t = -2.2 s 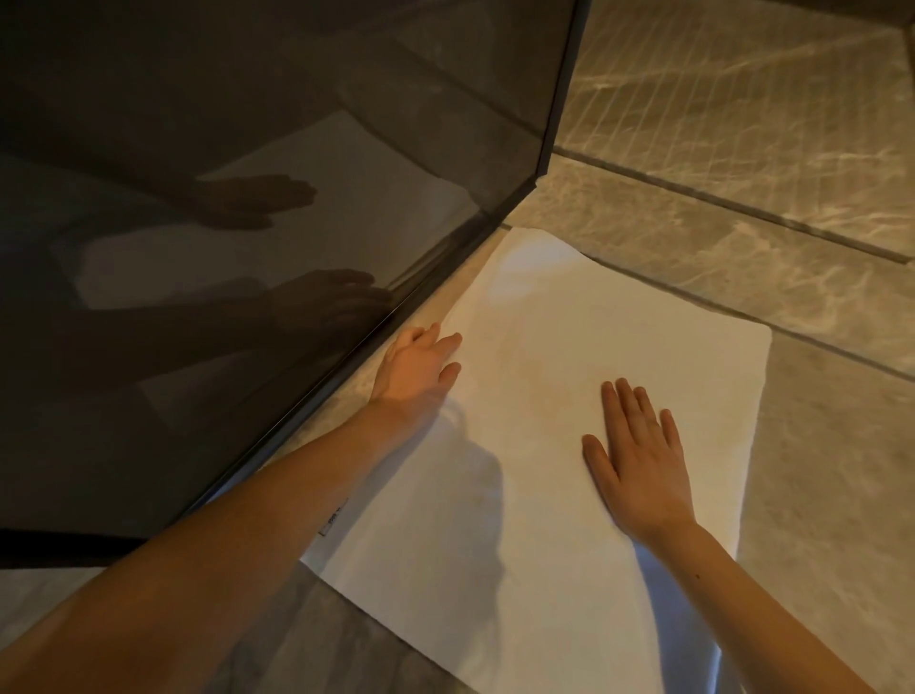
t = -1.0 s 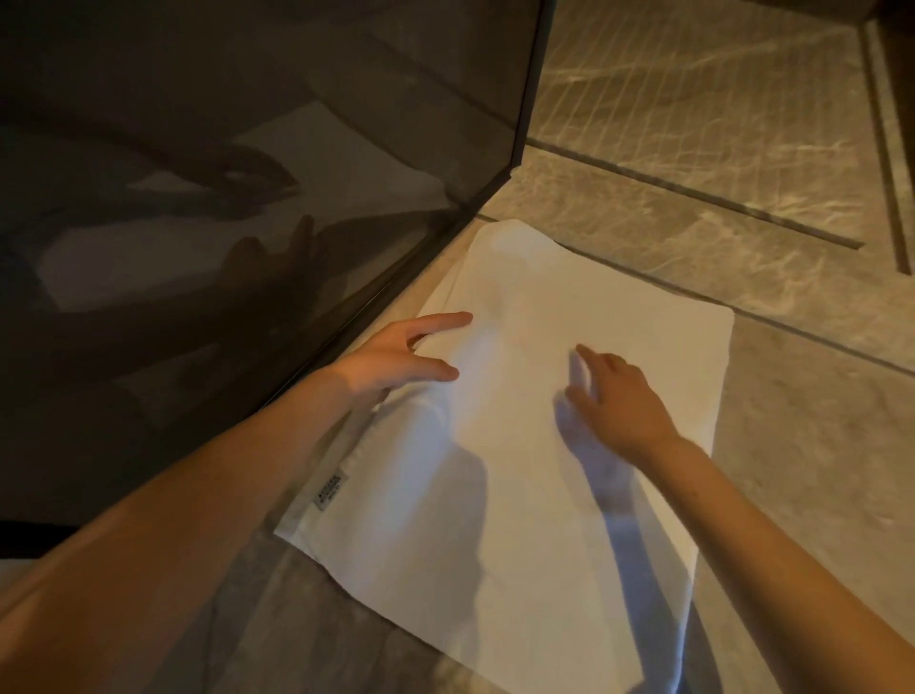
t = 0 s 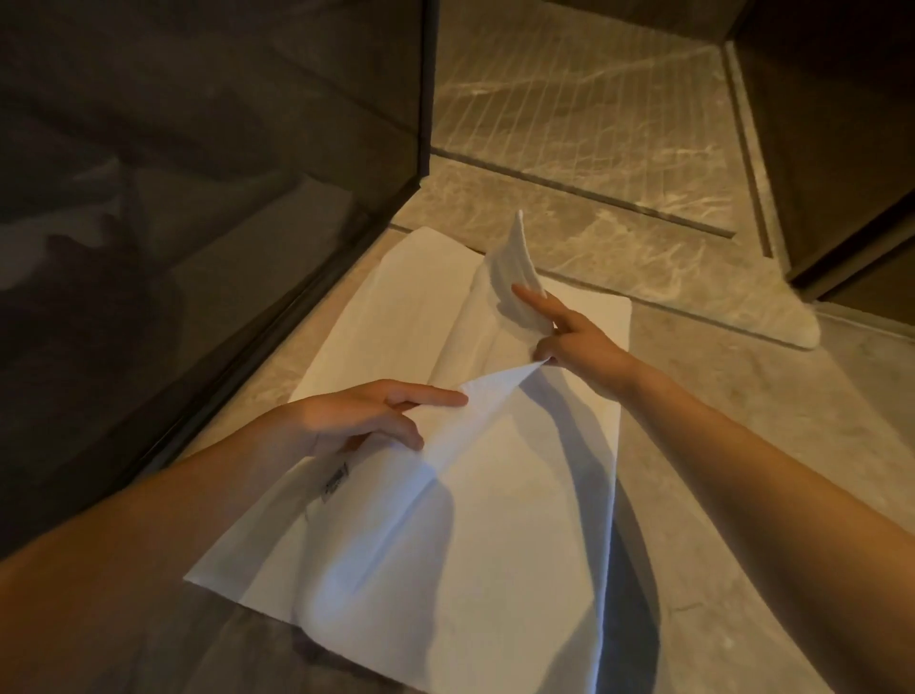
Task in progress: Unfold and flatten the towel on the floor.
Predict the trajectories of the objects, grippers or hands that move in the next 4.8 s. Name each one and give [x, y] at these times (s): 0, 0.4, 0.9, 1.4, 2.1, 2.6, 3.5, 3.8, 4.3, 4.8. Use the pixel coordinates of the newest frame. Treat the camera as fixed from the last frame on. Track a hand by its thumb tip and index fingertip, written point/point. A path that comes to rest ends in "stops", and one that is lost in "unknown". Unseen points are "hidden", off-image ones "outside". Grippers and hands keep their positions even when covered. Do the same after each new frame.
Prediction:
white towel: [443, 451] [469, 458] [526, 458] [551, 454] [537, 433] [521, 425] [534, 438] [537, 431] [561, 443] [572, 436]
left hand: [424, 444]/[465, 405] [519, 460]/[570, 407] [715, 515]/[775, 464] [845, 560]/[882, 505] [843, 586]/[865, 522] [779, 509]/[815, 474] [657, 420]/[661, 382] [657, 422]/[660, 383] [724, 522]/[727, 479] [724, 526]/[725, 479]
right hand: [540, 356]/[510, 290] [651, 362]/[631, 283] [844, 395]/[825, 326] outside/[910, 372] outside/[903, 394] [891, 438]/outside [715, 425]/[730, 392] [785, 468]/[801, 435] [747, 507]/[776, 481] outside

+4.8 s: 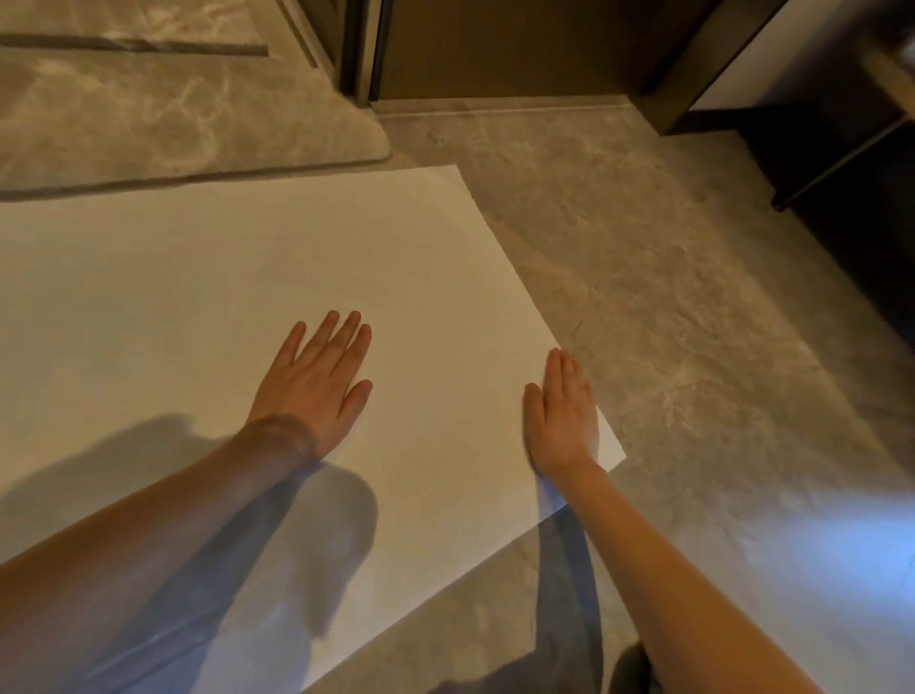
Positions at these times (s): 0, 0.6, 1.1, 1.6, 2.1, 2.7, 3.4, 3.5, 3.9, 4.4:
white towel: [214, 379] [175, 422] [175, 366] [136, 378] [146, 370] [214, 374] [201, 409] [210, 408] [178, 435] [156, 443]
left hand: [364, 382]/[359, 332] [143, 374]/[139, 318] outside outside outside outside outside outside outside outside
right hand: [536, 383]/[559, 352] [239, 359]/[258, 304] outside outside outside [87, 253]/[109, 202] [108, 338]/[128, 283] [106, 339]/[127, 281] outside outside

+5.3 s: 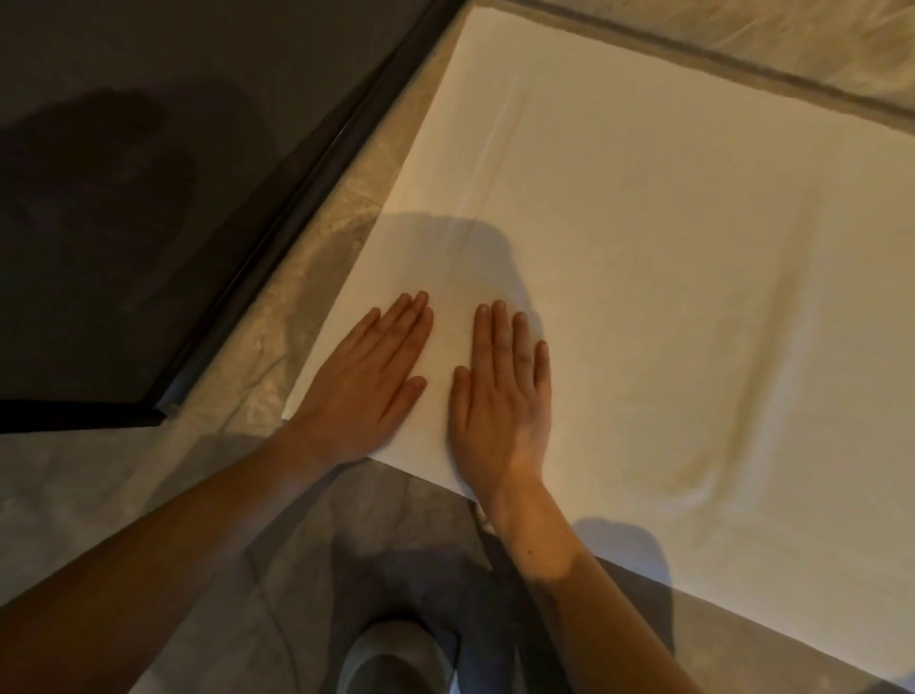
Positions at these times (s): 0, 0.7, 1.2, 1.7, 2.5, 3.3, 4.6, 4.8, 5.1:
white towel: [722, 322] [732, 342] [700, 326] [692, 317] [691, 318] [677, 331] [663, 314] [656, 295] [638, 293]
left hand: [421, 372]/[422, 311] [544, 376]/[557, 306] [624, 383]/[638, 322] [674, 471]/[691, 405] [671, 308]/[690, 258] [699, 244]/[724, 188] [737, 197]/[748, 143] [738, 203]/[746, 147] [727, 201]/[744, 144]
right hand: [473, 368]/[496, 319] [654, 381]/[697, 331] [856, 468]/[905, 432] [761, 478]/[802, 432] [696, 302]/[721, 256] [732, 241]/[763, 194] [903, 223]/outside [809, 264]/[840, 219] outside

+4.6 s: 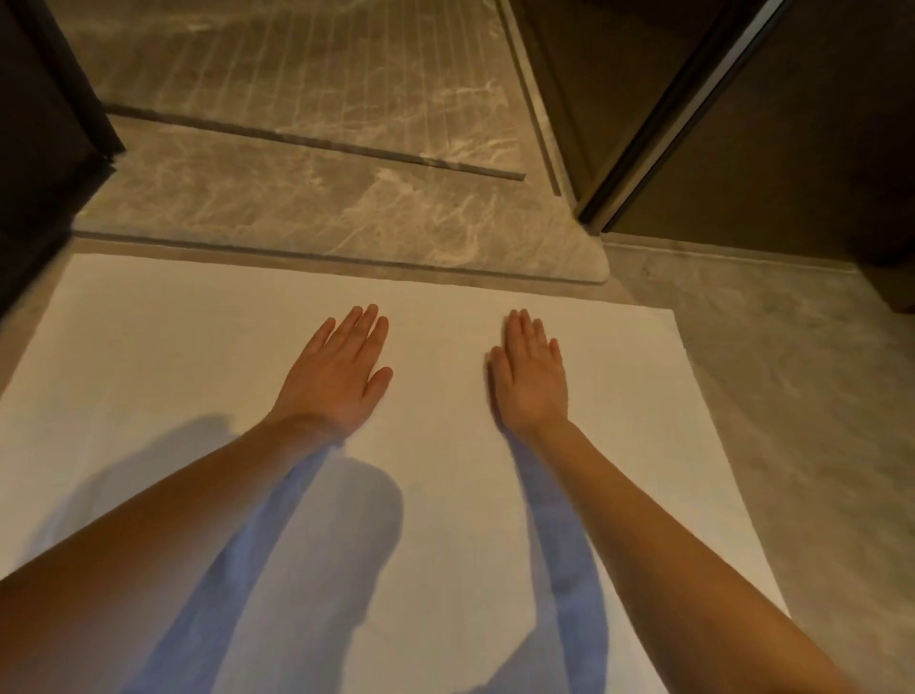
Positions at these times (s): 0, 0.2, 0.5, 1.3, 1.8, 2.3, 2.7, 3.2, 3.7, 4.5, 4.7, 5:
white towel: [372, 479] [353, 468] [340, 470] [355, 464] [366, 471] [390, 442] [393, 444] [404, 441] [423, 449] [410, 460] [404, 485] [418, 493]
left hand: [384, 364]/[379, 316] [384, 370]/[378, 320] [380, 367]/[376, 318] [517, 442]/[518, 388] [592, 383]/[602, 334] [557, 380]/[555, 332] [562, 383]/[552, 336] [562, 385]/[553, 338] [590, 540]/[592, 479] [612, 635]/[625, 567] [586, 571]/[585, 497] [458, 520]/[452, 454]
right hand: [504, 349]/[519, 316] [457, 401]/[466, 357] [603, 420]/[618, 385] [685, 469]/[699, 433] [685, 468]/[699, 430] [555, 359]/[553, 322] [674, 360]/[684, 335] [701, 479]/[712, 442] [683, 557]/[689, 510] [770, 657]/[787, 612] [667, 576]/[680, 525] [502, 495]/[511, 442]

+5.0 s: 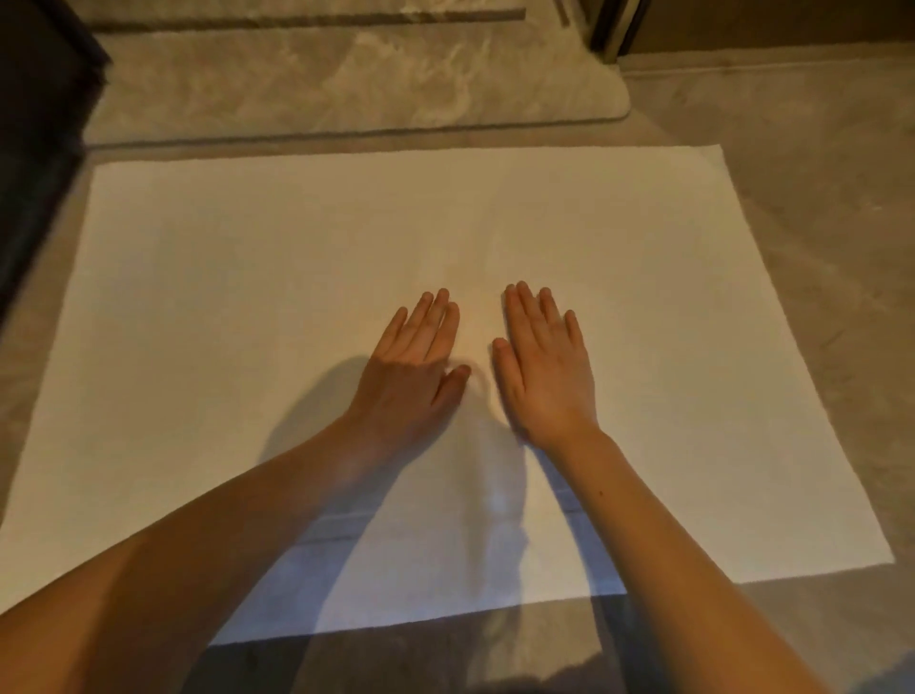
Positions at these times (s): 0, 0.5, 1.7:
left hand: [461, 363]/[453, 306] [449, 363]/[441, 309] [447, 394]/[437, 338]
right hand: [505, 339]/[515, 292] [475, 342]/[485, 291] [486, 374]/[499, 323]

